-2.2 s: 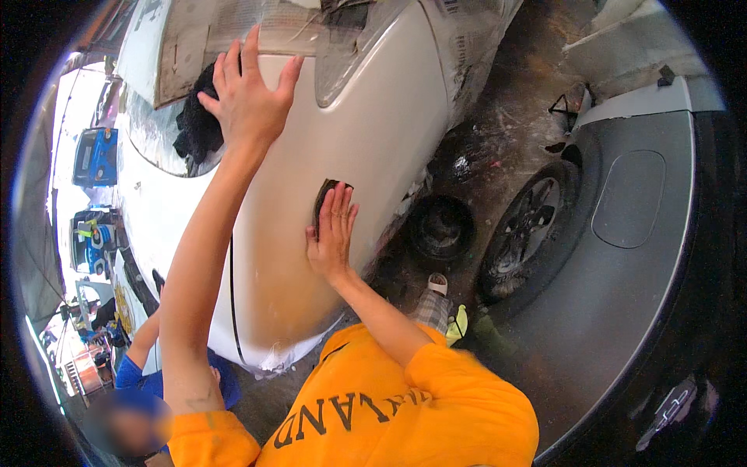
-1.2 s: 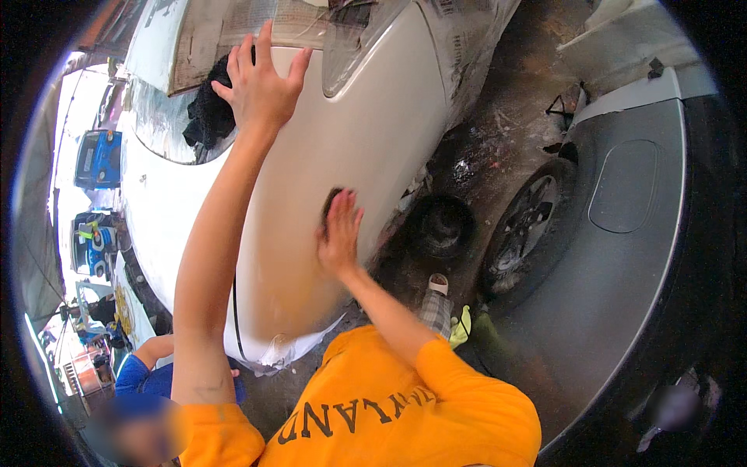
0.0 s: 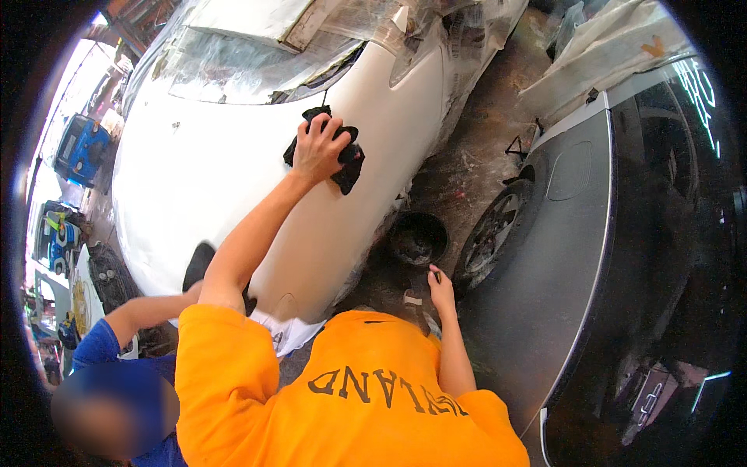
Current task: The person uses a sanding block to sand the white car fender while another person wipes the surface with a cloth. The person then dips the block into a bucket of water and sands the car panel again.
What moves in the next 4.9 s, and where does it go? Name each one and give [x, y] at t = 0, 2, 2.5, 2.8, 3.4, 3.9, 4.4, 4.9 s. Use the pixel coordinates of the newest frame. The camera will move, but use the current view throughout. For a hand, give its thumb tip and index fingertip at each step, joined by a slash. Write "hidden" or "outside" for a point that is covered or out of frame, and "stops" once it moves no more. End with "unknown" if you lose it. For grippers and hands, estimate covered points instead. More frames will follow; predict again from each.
black sanding block: [437, 277] hidden hidden [413, 275] hidden hidden hidden hidden
bunched black cloth: [330, 149] hidden hidden hidden [357, 172] [411, 88] [312, 233] [339, 258]
right hand: [430, 271]/[431, 265] [420, 257]/[426, 256] [403, 274]/[408, 272] [412, 265]/[415, 269] [355, 207]/[357, 196] [391, 80]/[397, 80] [290, 249]/[302, 241] [341, 286]/[342, 275]

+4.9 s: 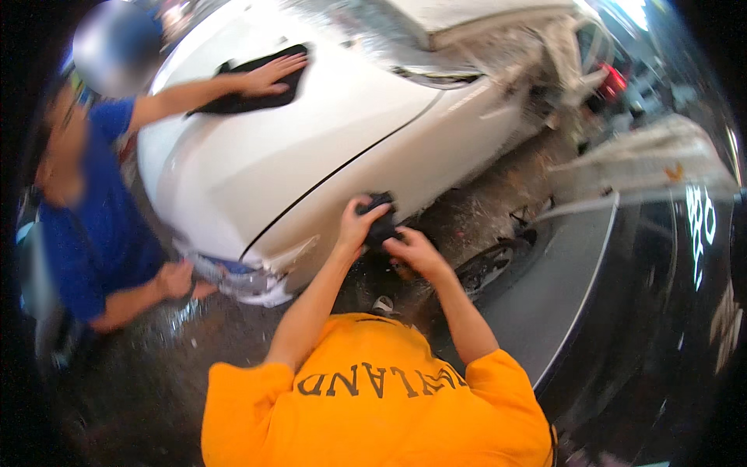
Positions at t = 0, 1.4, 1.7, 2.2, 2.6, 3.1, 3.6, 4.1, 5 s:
black sanding block: hidden hidden [655, 386] [444, 280] [480, 301] [453, 274] [436, 224] [432, 193] [423, 131]
bunched black cloth: [377, 219] [312, 176] [324, 182] [440, 102] [418, 171] [420, 217] [454, 248] [490, 128] [403, 71]
left hand: [371, 201]/[364, 196] [331, 203]/[328, 168] [349, 186]/[353, 162] [469, 91]/[470, 87] [433, 172]/[440, 172] [430, 217]/[421, 201] [462, 271]/[462, 239] [492, 142]/[489, 126] [412, 76]/[410, 61]

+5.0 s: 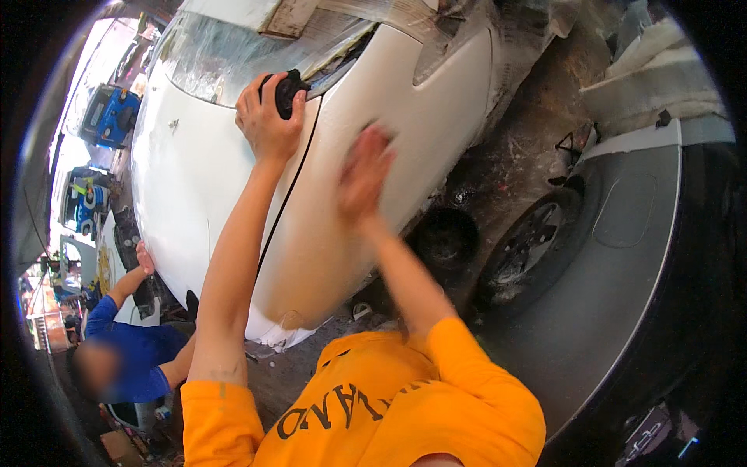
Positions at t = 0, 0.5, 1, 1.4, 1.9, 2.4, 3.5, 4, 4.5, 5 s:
black sanding block: [363, 148] [387, 71] [350, 127] [397, 131] [419, 141] [396, 153] [332, 214] [350, 115] [450, 91] [481, 64]
bunched black cloth: [285, 93] [291, 88] [297, 89] [289, 90] [291, 91] [293, 93] [418, 13] [417, 20] [416, 27] [411, 6]
left hand: [302, 91]/[285, 74] [306, 88]/[291, 70] [313, 87]/[299, 70] [305, 87]/[291, 69] [303, 90]/[291, 72] [311, 88]/[296, 73] [422, 25]/[431, 10] [423, 23]/[436, 9] [430, 19]/[436, 6] [416, 20]/[423, 7]
right hand: [352, 159]/[375, 129] [334, 140]/[354, 100] [320, 158]/[332, 118] [360, 147]/[396, 124] [395, 144]/[425, 132] [379, 152]/[412, 131] [309, 220]/[328, 182] [313, 157]/[327, 114] [403, 112]/[439, 95] [448, 71]/[475, 64]

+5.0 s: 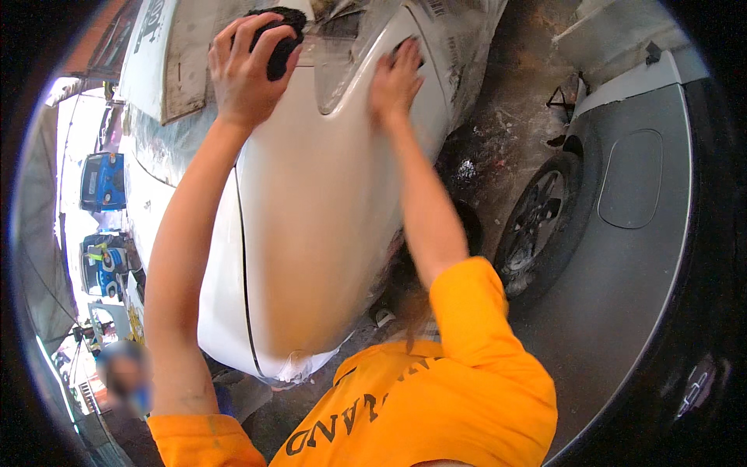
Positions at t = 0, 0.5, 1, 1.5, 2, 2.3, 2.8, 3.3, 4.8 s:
black sanding block: [404, 56] [412, 112] [397, 152] [381, 204] [360, 187] [365, 149] [404, 133] hidden [467, 229]
bunched black cloth: [275, 40] [270, 45] [267, 48] [269, 54] [258, 53] [258, 53] [260, 49] [238, 49] hidden
left hand: [291, 51]/[287, 36] [288, 51]/[282, 37] [288, 51]/[282, 36] [288, 53]/[282, 38] [277, 53]/[268, 38] [279, 54]/[269, 39] [280, 51]/[271, 36] [259, 54]/[243, 41] [366, 219]/[381, 185]
right hand: [368, 79]/[399, 58] [385, 123]/[413, 107] [382, 157]/[408, 140] [360, 208]/[387, 187] [353, 173]/[378, 161] [357, 139]/[381, 134] [376, 136]/[408, 128] [398, 284]/[398, 274] [459, 223]/[458, 226]

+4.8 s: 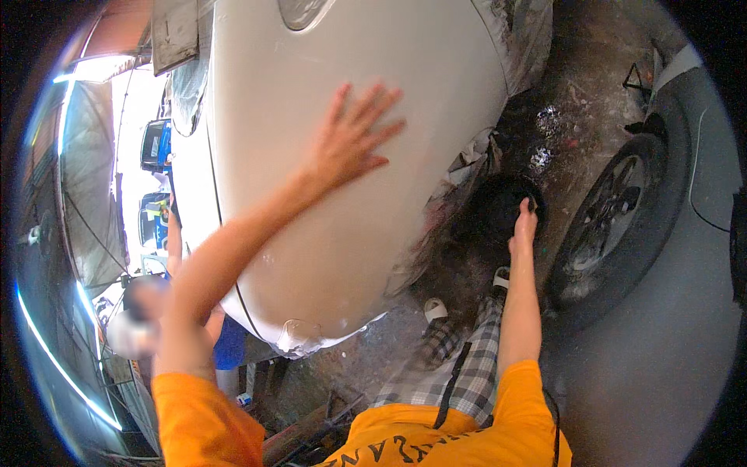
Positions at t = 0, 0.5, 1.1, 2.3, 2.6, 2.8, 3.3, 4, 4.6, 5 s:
black sanding block: [529, 207] [476, 216] [313, 288] [427, 96] [349, 198] [397, 75] [266, 174] [343, 196] [415, 77] [394, 37]
left hand: [387, 168]/[407, 124] [332, 288]/[353, 263] [284, 91]/[279, 44] [297, 83]/[296, 45] [275, 89]/[278, 55] [283, 81]/[288, 43] [241, 86]/[254, 38] [280, 92]/[285, 52] [286, 64]/[304, 31] [278, 73]/[298, 39]
right hand: [519, 197]/[519, 202] [475, 220]/[486, 214] [302, 283]/[316, 261] [368, 126]/[405, 98] [329, 208]/[359, 181] [349, 115]/[384, 81] [263, 210]/[255, 179] [326, 217]/[352, 188] [361, 110]/[401, 76] [342, 89]/[374, 48]

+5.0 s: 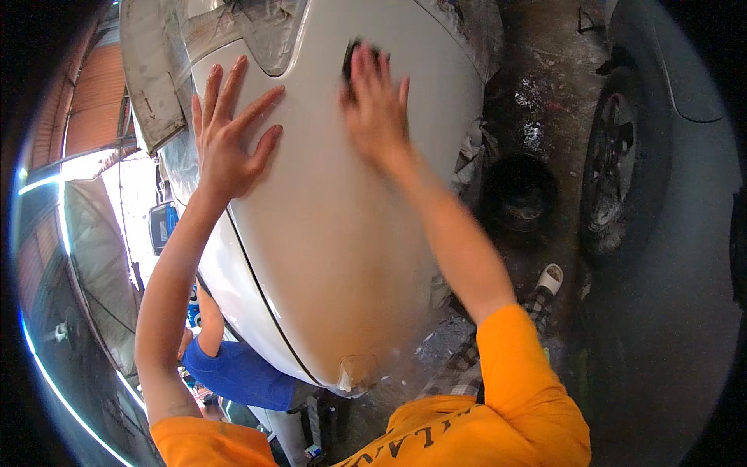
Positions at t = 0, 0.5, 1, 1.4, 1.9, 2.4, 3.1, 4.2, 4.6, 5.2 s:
black sanding block: [362, 67] [347, 51] [312, 86] [294, 130] [355, 85] [383, 62] [327, 307] [398, 204] [402, 234] [345, 188]
left hand: [273, 128]/[280, 93] [269, 124]/[276, 90] [254, 112]/[262, 73] [236, 90]/[243, 47] [248, 90]/[254, 50] [251, 109]/[259, 68] [241, 117]/[241, 77] [294, 189]/[298, 152] [296, 183]/[300, 153] [305, 175]/[303, 141]
right hand: [333, 127]/[348, 82] [318, 109]/[330, 62] [286, 150]/[292, 98] [278, 162]/[278, 111] [332, 118]/[351, 68] [350, 100]/[369, 58] [321, 280]/[312, 247] [377, 221]/[402, 189] [384, 248]/[405, 218] [324, 214]/[340, 177]

